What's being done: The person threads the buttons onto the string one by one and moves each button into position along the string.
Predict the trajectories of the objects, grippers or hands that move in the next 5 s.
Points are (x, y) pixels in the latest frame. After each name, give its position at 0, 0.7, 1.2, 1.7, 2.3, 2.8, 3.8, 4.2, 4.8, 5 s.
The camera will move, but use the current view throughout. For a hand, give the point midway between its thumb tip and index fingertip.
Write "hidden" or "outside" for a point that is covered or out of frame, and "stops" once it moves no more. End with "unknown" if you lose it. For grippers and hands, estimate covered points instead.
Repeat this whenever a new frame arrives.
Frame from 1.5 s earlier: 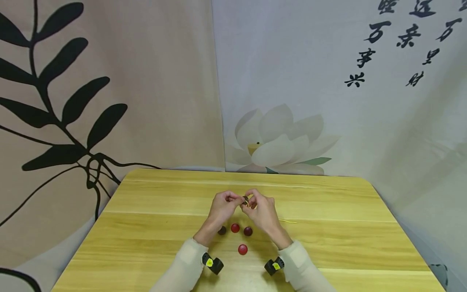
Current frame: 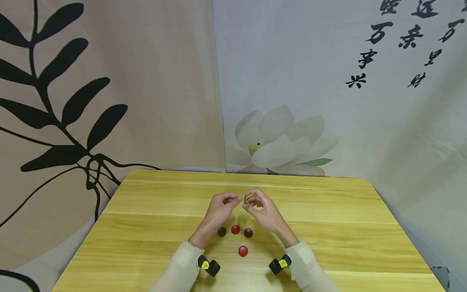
dark brown button: (245, 200) (245, 201) (247, 202) (249, 203) (249, 203) (249, 204) (252, 206) (253, 207) (256, 211) (257, 213)
right hand: (240, 201) (239, 202) (242, 204) (244, 204) (244, 205) (243, 206) (247, 207) (248, 209) (251, 214) (253, 215)

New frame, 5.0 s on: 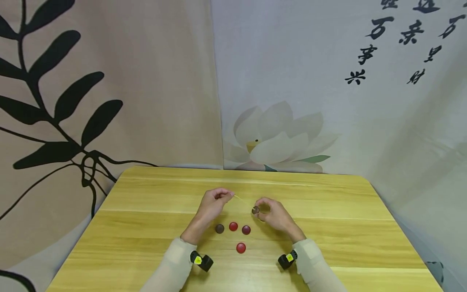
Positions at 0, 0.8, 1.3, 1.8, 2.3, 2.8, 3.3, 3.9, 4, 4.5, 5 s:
thin yellow string: (245, 203) (247, 204) (248, 204) (248, 205) (246, 205) (245, 196) (243, 199) (239, 198) (241, 198) (259, 212) (261, 215)
left hand: (229, 194) (229, 194) (230, 195) (231, 197) (230, 197) (232, 196) (232, 196) (228, 199) (227, 202) (218, 219) (218, 223)
right hand: (251, 212) (254, 216) (256, 217) (256, 217) (249, 205) (236, 197) (237, 200) (237, 199) (238, 199) (244, 200) (248, 204)

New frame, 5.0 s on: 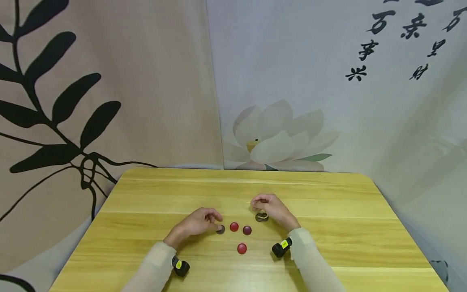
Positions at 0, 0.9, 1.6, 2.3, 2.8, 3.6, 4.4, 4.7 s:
dark brown button: (220, 229) (221, 229) (220, 228) (219, 218) (223, 203) (230, 196) (235, 197) (235, 197)
thin yellow string: (262, 215) (262, 215) (262, 216) (260, 217) (259, 217) (242, 201) stops
left hand: (218, 224) (217, 227) (217, 226) (215, 216) (217, 202) (224, 195) (229, 196) (229, 196)

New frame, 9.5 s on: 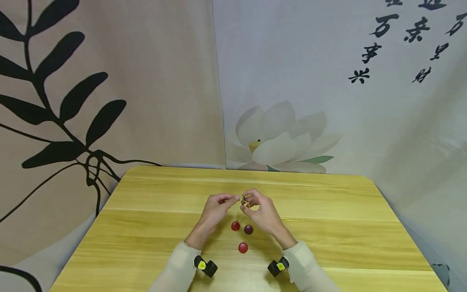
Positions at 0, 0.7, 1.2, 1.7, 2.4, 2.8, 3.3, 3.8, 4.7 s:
dark brown button: (244, 201) (243, 201) (242, 202) (242, 202) (245, 204) (246, 205) (247, 206) (248, 206) (249, 210)
thin yellow string: (247, 205) (246, 205) (242, 202) (239, 199) (241, 199) stops
right hand: (237, 202) (236, 202) (237, 203) (237, 203) (240, 205) (240, 206) (241, 207) (243, 207) (244, 209)

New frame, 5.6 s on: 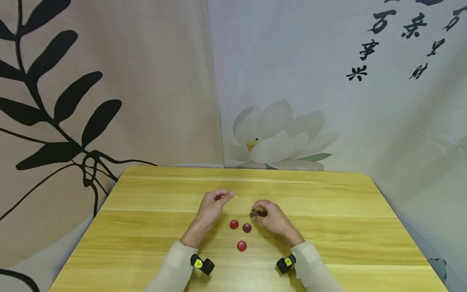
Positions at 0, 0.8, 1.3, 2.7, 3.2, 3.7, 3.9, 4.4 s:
right hand: (248, 214) (252, 214) (252, 215) (251, 211) (238, 206) (233, 201) (235, 199) (237, 202)

